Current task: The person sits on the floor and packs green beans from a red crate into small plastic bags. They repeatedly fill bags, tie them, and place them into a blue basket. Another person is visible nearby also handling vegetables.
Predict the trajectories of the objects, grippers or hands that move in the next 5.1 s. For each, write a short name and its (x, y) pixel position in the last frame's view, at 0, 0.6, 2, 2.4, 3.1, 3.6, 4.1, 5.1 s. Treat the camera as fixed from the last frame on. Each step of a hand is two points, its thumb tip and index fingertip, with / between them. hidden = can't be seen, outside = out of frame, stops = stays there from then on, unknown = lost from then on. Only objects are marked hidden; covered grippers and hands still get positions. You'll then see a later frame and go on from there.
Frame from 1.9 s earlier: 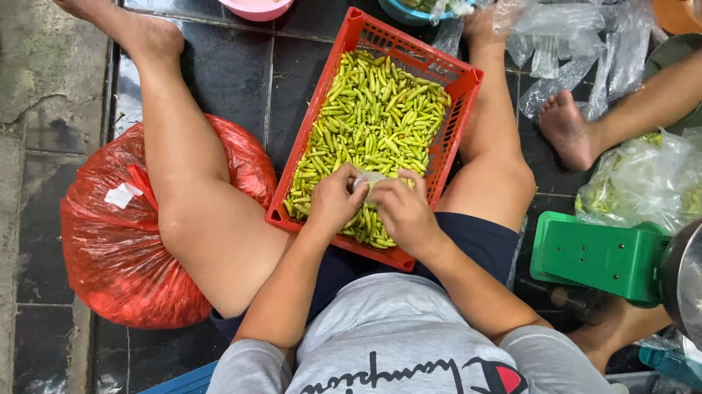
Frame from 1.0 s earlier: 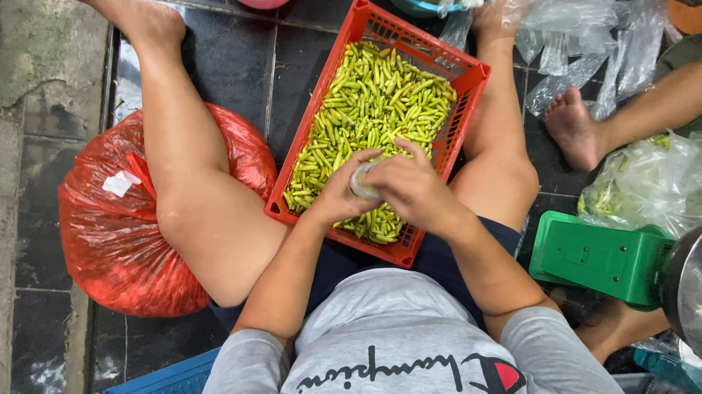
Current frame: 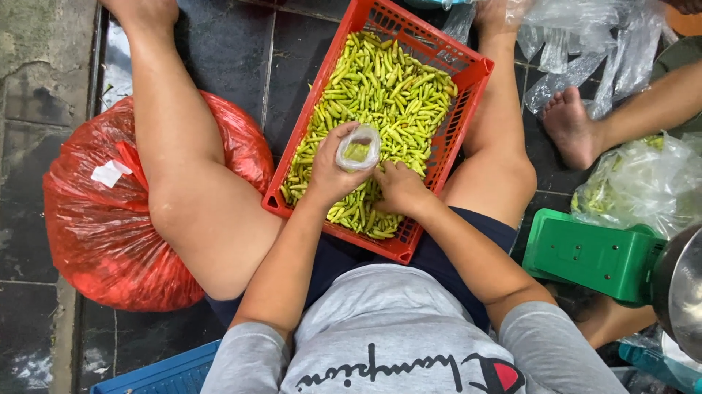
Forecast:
small clear plastic bag: (358, 149) (354, 145) (356, 149) (341, 143) (339, 137) (351, 139) stops
handful of green beans: (389, 175) (415, 155) (358, 148) (339, 145) (338, 140) hidden hidden hidden
handful of green beans: hidden hidden hidden hidden hidden (388, 143) (393, 151) (355, 135)
left hand: (376, 166)/(357, 125) (370, 163)/(351, 122) (373, 163)/(350, 120) (362, 152)/(326, 112) (361, 148)/(328, 110) (369, 154)/(343, 113) stops
right hand: (375, 209)/(378, 177) (419, 170)/(406, 144) (384, 160)/(382, 139) (372, 143)/(372, 123) (343, 137)/(339, 109) (381, 148)/(382, 134) (387, 162)/(375, 151) (391, 126)/(366, 133)

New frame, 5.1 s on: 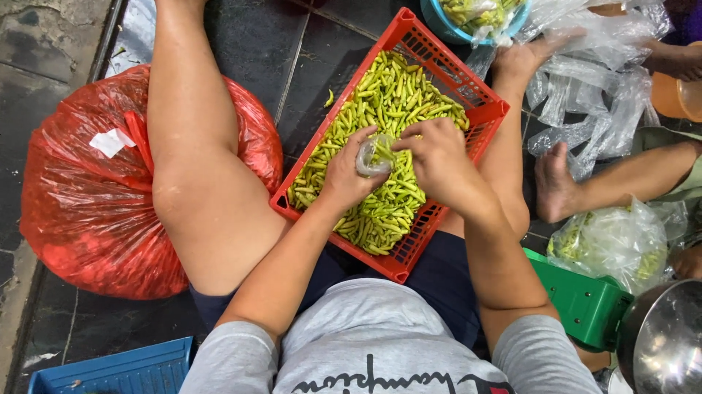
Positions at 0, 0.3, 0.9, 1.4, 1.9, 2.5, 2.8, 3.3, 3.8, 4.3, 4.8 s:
small clear plastic bag: (374, 155) (374, 157) (379, 148) (366, 149) (388, 155) (385, 153) (384, 158) (388, 156) (383, 155) (417, 143) (428, 156)
handful of green beans: hidden hidden hidden hidden hidden (441, 163) (396, 153) (390, 152) (380, 152) hidden hidden
left hand: (391, 176)/(376, 128) (390, 178)/(376, 130) (366, 158)/(371, 127) (359, 138)/(353, 125) (377, 154)/(372, 132) (375, 142)/(371, 133) (377, 145)/(375, 138) (378, 147)/(378, 141) (371, 144)/(372, 137) (345, 134)/(354, 128) (406, 206)/(388, 134)
right hand: (421, 149)/(394, 151) (414, 154)/(381, 154) (403, 136)/(402, 120) (390, 164)/(397, 140) (383, 175)/(393, 158) (439, 181)/(444, 159) (407, 167)/(401, 153) (413, 165)/(402, 167) (388, 185)/(394, 158) (432, 154)/(437, 160) (453, 172)/(460, 174)

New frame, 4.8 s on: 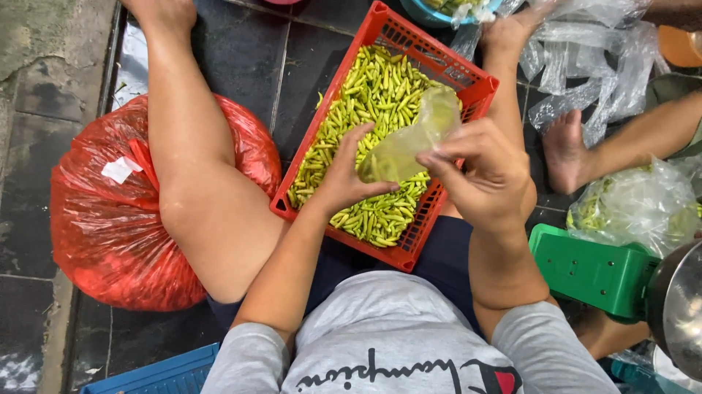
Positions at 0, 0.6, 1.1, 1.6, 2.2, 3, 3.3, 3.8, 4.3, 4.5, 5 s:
small clear plastic bag: (408, 140) (422, 137) (398, 157) (363, 145) (384, 170) (386, 165) (380, 185) (382, 177) (384, 190) (396, 194) (393, 188)
left hand: (399, 193)/(372, 125) (394, 178)/(382, 134) (363, 139)/(394, 154) (330, 151)/(372, 184) (382, 193)/(400, 169) (377, 171)/(358, 125) (387, 187)/(399, 147) (389, 181)/(384, 173) (381, 183)/(381, 179) (386, 191)/(382, 177) (389, 188)/(402, 161)
right hand: (426, 151)/(432, 152) (428, 114)/(417, 138) (377, 186)/(367, 192) (410, 177)/(395, 181) (373, 171)/(365, 163) (395, 175)/(389, 162) (378, 185)/(378, 171) (389, 173)/(393, 170) (388, 183)/(394, 179) (403, 187)/(396, 185) (383, 197)/(376, 176)

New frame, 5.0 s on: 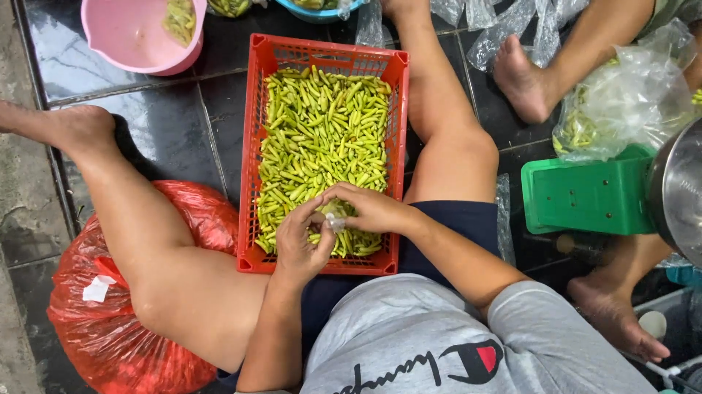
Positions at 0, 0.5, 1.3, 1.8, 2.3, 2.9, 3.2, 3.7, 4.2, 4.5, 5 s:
small clear plastic bag: (336, 214) (363, 24) hidden hidden hidden hidden hidden hidden hidden hidden hidden
small clear plastic bag: hidden hidden hidden (458, 112) (346, 126) (310, 152) (312, 171) (305, 177) (326, 180) (320, 174) (329, 189)
left hand: (327, 220)/(323, 194) (308, 204)/(282, 175) (325, 207)/(318, 185) (335, 214)/(329, 190) (306, 205)/(309, 200) (337, 209)/(303, 187) (312, 201)/(310, 198) (306, 198)/(309, 200) (333, 204)/(318, 196) (319, 198)/(316, 191) (324, 205)/(315, 191)
right hand: (336, 222)/(322, 205) (368, 43)/outside (503, 241)/(507, 237) (460, 121)/(467, 106) (344, 133)/(347, 119) (336, 180)/(329, 169) (335, 199)/(327, 188) (344, 188)/(336, 188) (339, 201)/(343, 196) (338, 215)/(338, 194) (330, 209)/(336, 202)

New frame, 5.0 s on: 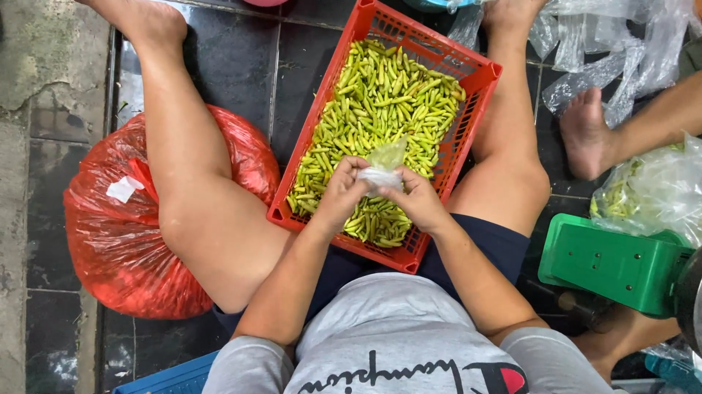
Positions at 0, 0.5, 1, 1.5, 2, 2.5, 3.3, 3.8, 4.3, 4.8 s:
small clear plastic bag: (383, 169) (387, 168) (379, 184) (349, 161) (350, 151) (355, 152) (362, 162) stops
handful of green beans: hidden hidden hidden hidden hidden (384, 170) (381, 162) (372, 164) (360, 163) (363, 160)
left hand: (371, 183)/(367, 166) (377, 185)/(378, 176) (385, 205)/(380, 170) (379, 177)/(341, 132) (379, 159)/(335, 119) (370, 172)/(336, 119) (380, 174)/(351, 125) (383, 181)/(352, 126) (379, 175)/(343, 124) (382, 181)/(347, 128)
right hand: (377, 188)/(385, 183) (402, 180)/(403, 158) (391, 190)/(390, 177) (392, 149)/(383, 139) (372, 191)/(374, 154) (382, 185)/(375, 161) (383, 179)/(365, 147) (373, 169)/(362, 150) (384, 152)/(362, 154) (367, 170)/(357, 164)

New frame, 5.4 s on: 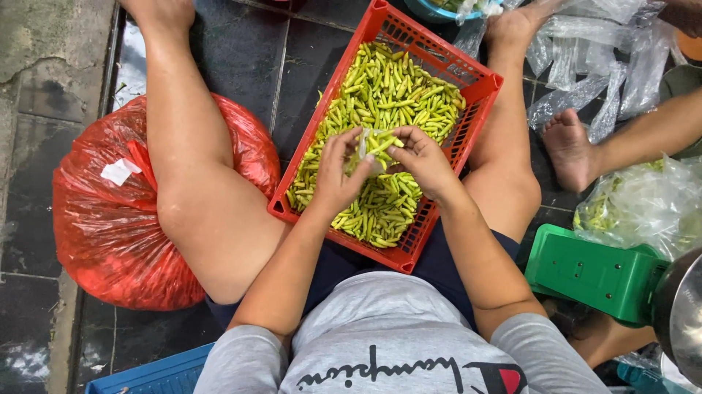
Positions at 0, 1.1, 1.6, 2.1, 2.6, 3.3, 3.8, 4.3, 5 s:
small clear plastic bag: (373, 152) (371, 156) (369, 160) (373, 159) stops
handful of green beans: (380, 148) (373, 153) (370, 160) (372, 162) (371, 161) hidden hidden hidden hidden
left hand: (372, 158)/(361, 131) (359, 156)/(353, 134) (359, 153)/(353, 134) (353, 158)/(350, 141) (356, 161)/(351, 141) (363, 164)/(360, 161) (364, 171)/(360, 163) (355, 161)/(352, 148) (363, 157)/(359, 160)
right hand: (387, 148)/(389, 131) (390, 149)/(392, 138) (385, 154)/(381, 147) (398, 147)/(399, 133) (388, 152)/(395, 127) (380, 164)/(380, 147) (392, 168)/(385, 146) (381, 159)/(380, 154) (382, 157)/(383, 144)

